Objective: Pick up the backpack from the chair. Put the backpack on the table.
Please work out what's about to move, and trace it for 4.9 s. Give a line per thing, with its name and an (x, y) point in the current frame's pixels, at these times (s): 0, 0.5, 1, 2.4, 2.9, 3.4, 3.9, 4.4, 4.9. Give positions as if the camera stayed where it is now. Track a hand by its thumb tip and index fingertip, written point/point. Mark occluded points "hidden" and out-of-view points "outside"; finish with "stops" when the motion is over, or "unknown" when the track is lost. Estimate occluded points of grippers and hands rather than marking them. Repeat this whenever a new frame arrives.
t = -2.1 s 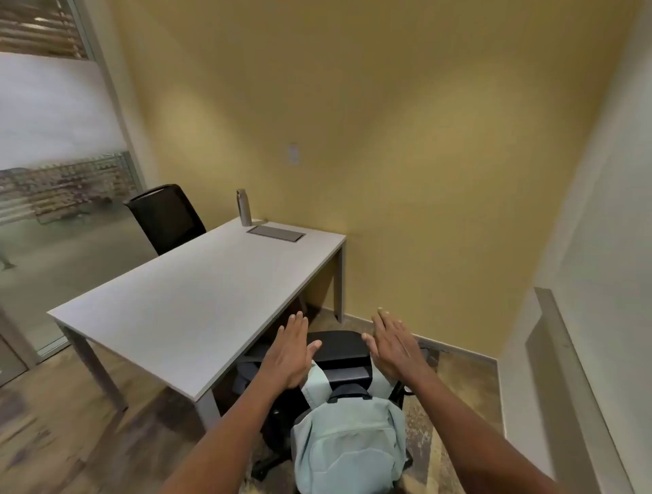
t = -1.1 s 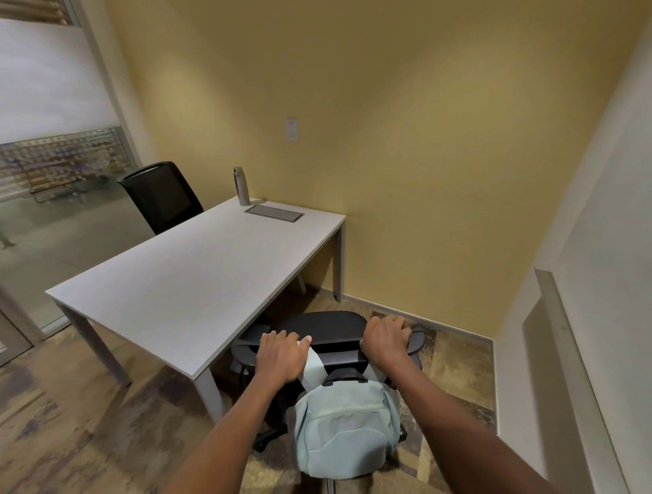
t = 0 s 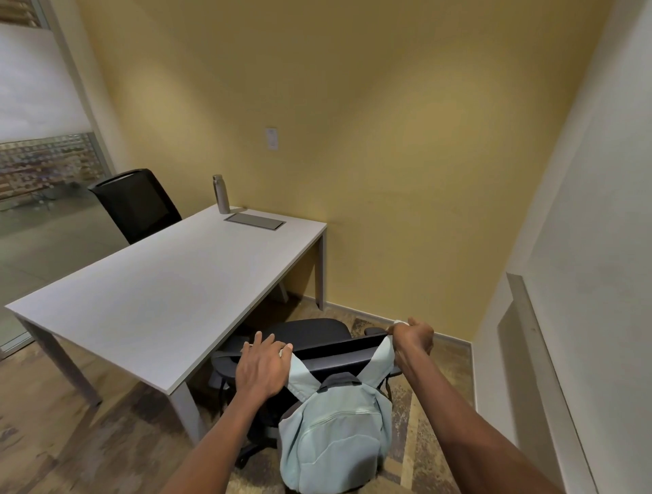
light blue-green backpack: (335, 436) (335, 446) (320, 457) outside outside outside (286, 442) (498, 328) (511, 239)
black office chair: (318, 356) (319, 368) (300, 405) stops
left hand: (287, 345)/(286, 344) (283, 346)/(271, 352) (283, 355)/(253, 347) (159, 433)/(165, 405) (166, 382)/(168, 389) (173, 307)/(177, 318) (320, 221)/(328, 226) (483, 147)/(474, 154) (500, 174)/(497, 167)
right hand: (391, 333)/(407, 321) (385, 344)/(395, 344) (339, 334)/(346, 331) (177, 324)/(193, 326) (204, 304)/(216, 300) (156, 288)/(171, 338) (316, 281)/(324, 286) (484, 192)/(487, 196) (514, 157)/(514, 162)

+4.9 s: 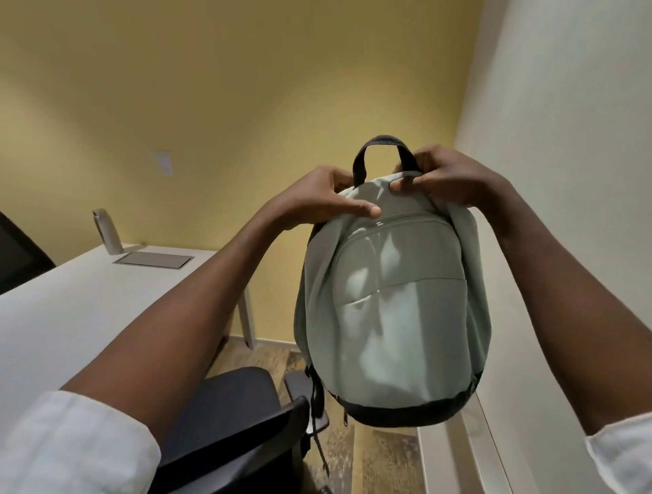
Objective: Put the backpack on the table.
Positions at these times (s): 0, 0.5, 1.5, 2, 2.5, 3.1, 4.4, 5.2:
light blue-green backpack: (394, 300) (358, 245) (296, 219) (262, 214) (231, 213) (204, 226) stops
left hand: (376, 211)/(375, 201) (343, 180)/(342, 180) (286, 170)/(287, 169) (252, 169)/(250, 171) (223, 168)/(218, 168) (196, 180)/(192, 182) (197, 195)/(188, 191) (224, 194)/(210, 188)
right hand: (392, 188)/(395, 193) (362, 174)/(362, 177) (296, 167)/(296, 169) (260, 167)/(264, 169) (231, 166)/(233, 170) (203, 180)/(204, 185) (212, 191)/(213, 194) (239, 191)/(235, 182)

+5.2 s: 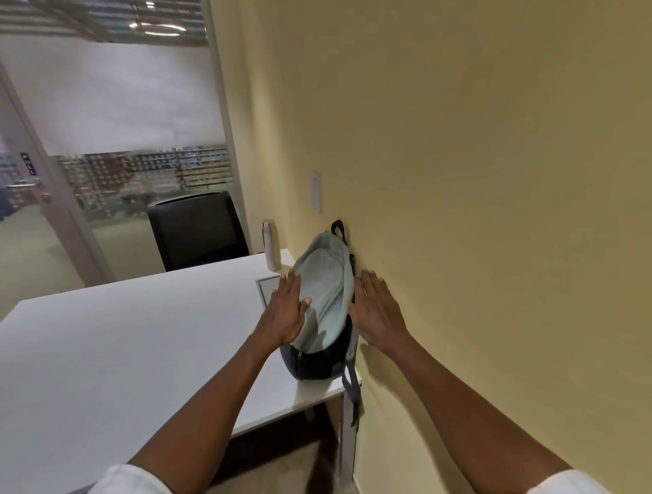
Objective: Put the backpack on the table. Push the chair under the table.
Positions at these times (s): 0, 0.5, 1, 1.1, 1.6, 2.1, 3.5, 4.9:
left hand: (307, 297)/(296, 272) (279, 337)/(270, 303) (190, 450)/(194, 395) (177, 460)/(181, 404) outside/(142, 442) outside/(64, 456) outside unknown
right hand: (350, 300)/(360, 275) (340, 347)/(357, 316) (273, 474)/(314, 427) (269, 484)/(305, 436) outside/(299, 486) outside outside unknown

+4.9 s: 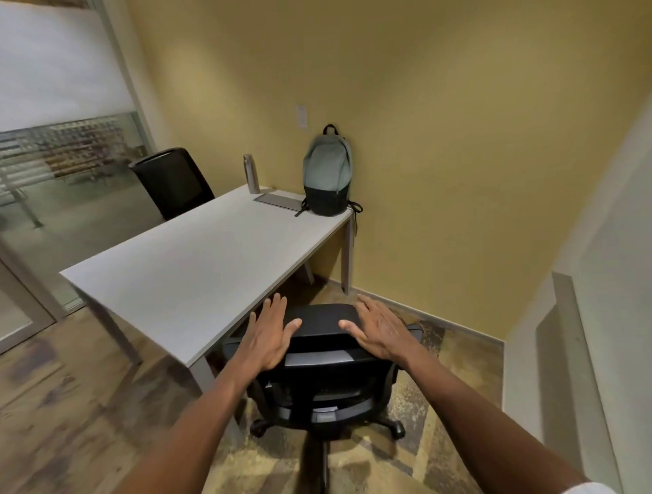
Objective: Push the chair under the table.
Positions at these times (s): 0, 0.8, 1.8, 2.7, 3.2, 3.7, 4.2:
black office chair: (324, 372) (309, 352) (327, 283) (325, 253) (322, 243) stops
left hand: (298, 319)/(283, 296) (308, 347)/(294, 320) (333, 263)/(308, 260) (326, 230)/(303, 236) (324, 221)/(302, 230) (322, 218)/(302, 229) (322, 215)/(303, 225)
right hand: (342, 321)/(356, 303) (331, 348)/(346, 315) (347, 256)/(340, 243) (333, 228)/(324, 219) (327, 220)/(318, 212) (325, 219)/(315, 210) (326, 216)/(320, 206)

